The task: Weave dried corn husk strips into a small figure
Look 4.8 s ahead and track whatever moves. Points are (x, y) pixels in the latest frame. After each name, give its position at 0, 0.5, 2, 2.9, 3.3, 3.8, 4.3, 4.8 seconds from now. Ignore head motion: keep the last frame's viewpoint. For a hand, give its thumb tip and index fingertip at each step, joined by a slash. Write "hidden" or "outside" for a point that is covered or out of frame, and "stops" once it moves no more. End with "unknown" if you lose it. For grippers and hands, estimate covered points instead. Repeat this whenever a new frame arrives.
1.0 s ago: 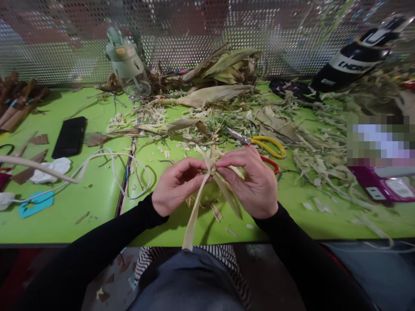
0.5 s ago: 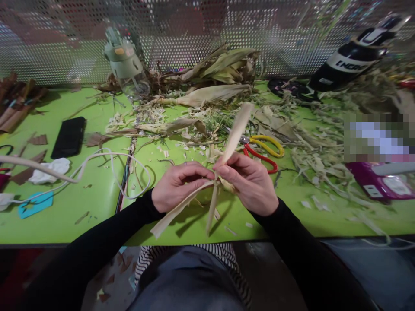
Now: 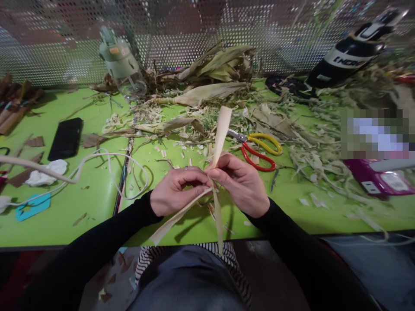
woven corn husk strip figure: (213, 181) (206, 174) (212, 180) (198, 177) (200, 173) (201, 169) stops
left hand: (212, 188)/(213, 189) (206, 178)/(201, 173) (208, 185)/(203, 181) (210, 188)/(202, 177) (206, 175)/(201, 173) (202, 166)/(204, 169) (201, 166)/(200, 184) (199, 165)/(197, 165)
right hand: (209, 169)/(210, 172) (213, 171)/(213, 178) (222, 177)/(223, 175) (213, 183)/(224, 185) (212, 178)/(218, 174) (209, 168)/(212, 164) (209, 160)/(203, 162) (207, 163)/(206, 165)

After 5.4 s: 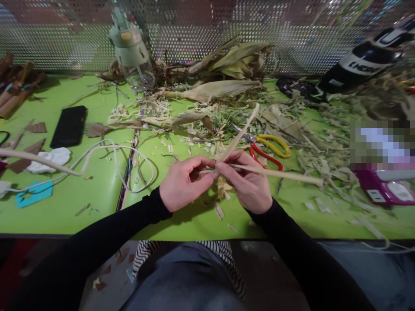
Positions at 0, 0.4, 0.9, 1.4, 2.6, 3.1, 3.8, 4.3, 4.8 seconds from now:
woven corn husk strip figure: (217, 168) (216, 170) (214, 174) (215, 168) (208, 166) (211, 166) (202, 157) (208, 167) (209, 169)
left hand: (215, 175)/(214, 169) (214, 181)/(213, 175) (215, 181)/(209, 177) (214, 169)/(209, 175) (210, 163)/(204, 162) (215, 172)/(205, 169) (199, 155)/(193, 153) (204, 175)/(204, 173) (212, 177)/(205, 177)
right hand: (217, 164)/(221, 165) (217, 165)/(221, 164) (217, 168)/(220, 169) (221, 157)/(215, 165) (210, 178)/(205, 178) (216, 165)/(214, 165) (210, 170)/(208, 165) (214, 167)/(216, 165) (212, 170)/(223, 157)

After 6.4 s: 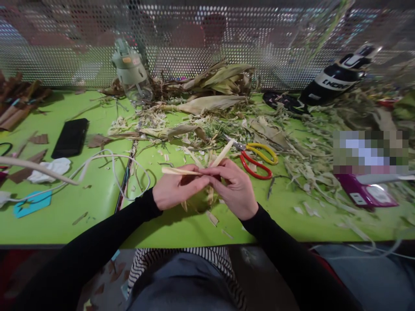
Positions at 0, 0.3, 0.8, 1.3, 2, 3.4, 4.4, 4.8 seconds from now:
woven corn husk strip figure: (207, 172) (204, 173) (208, 173) (205, 174) (202, 177) (204, 183) (206, 177) (203, 166)
left hand: (205, 178)/(201, 183) (202, 170)/(205, 180) (203, 183)/(203, 182) (204, 175)/(201, 185) (204, 177)/(200, 189) (204, 190)/(206, 183) (204, 179)/(205, 180) (203, 168)/(202, 166)
right hand: (204, 175)/(199, 173) (209, 166)/(205, 169) (208, 169)/(207, 168) (212, 173)/(206, 168) (208, 178)/(197, 176) (217, 180)/(214, 185) (211, 177)/(211, 173) (203, 181)/(207, 185)

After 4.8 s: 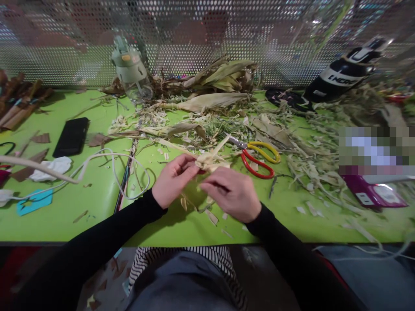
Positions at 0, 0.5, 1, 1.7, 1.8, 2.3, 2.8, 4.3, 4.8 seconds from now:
woven corn husk strip figure: (202, 164) (203, 164) (202, 171) (202, 175) (205, 175) (207, 177) (210, 181) (208, 179) (215, 180)
left hand: (202, 167)/(201, 164) (199, 165)/(199, 159) (207, 178)/(205, 165) (211, 180)/(208, 183) (206, 171)/(208, 181) (204, 168)/(207, 180) (211, 187)/(207, 187) (213, 188)/(206, 181) (217, 193)/(211, 187)
right hand: (202, 180)/(207, 184) (192, 191)/(196, 199) (216, 157)/(206, 159) (207, 171)/(206, 170) (209, 170)/(207, 171) (217, 165)/(218, 168) (224, 161)/(214, 160) (207, 169)/(212, 170) (212, 166)/(214, 165)

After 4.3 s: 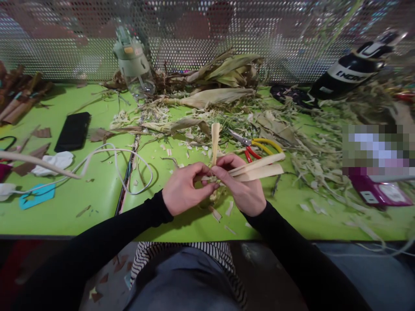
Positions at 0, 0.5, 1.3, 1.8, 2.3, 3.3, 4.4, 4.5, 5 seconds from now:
woven corn husk strip figure: (213, 175) (220, 176) (212, 169) (208, 168) (210, 170) (212, 170) (213, 176) (211, 171) (208, 166)
left hand: (218, 185)/(211, 178) (223, 190)/(216, 184) (212, 173)/(208, 173) (205, 167)/(207, 165) (210, 174)/(206, 171) (215, 171)/(209, 173) (213, 179)/(209, 182) (205, 164)/(210, 170) (210, 162)/(211, 163)
right hand: (213, 166)/(217, 167) (218, 162)/(220, 161) (220, 164)/(213, 160) (216, 172)/(217, 167) (214, 168)/(220, 183) (215, 164)/(220, 183) (217, 163)/(216, 181) (227, 160)/(219, 179) (200, 179)/(207, 190)

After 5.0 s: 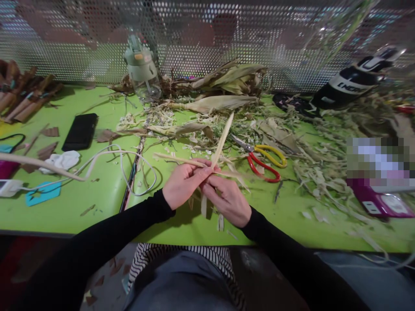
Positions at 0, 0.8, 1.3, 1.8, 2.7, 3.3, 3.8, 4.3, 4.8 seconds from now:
woven corn husk strip figure: (212, 170) (203, 168) (210, 173) (207, 174) (211, 172) (204, 178) (206, 178) (210, 183) (210, 183)
left hand: (215, 167)/(215, 168) (206, 169)/(206, 167) (213, 175)/(209, 171) (208, 175)/(206, 175) (213, 172)/(215, 177) (206, 187)/(206, 191) (215, 182)/(213, 193) (214, 179)/(216, 187) (213, 178)/(213, 189)
right hand: (203, 182)/(210, 194) (209, 178)/(210, 178) (213, 174)/(222, 162) (210, 179)/(208, 178) (223, 168)/(214, 167) (209, 182)/(206, 182) (210, 176)/(208, 168) (217, 182)/(209, 183) (215, 180)/(215, 183)

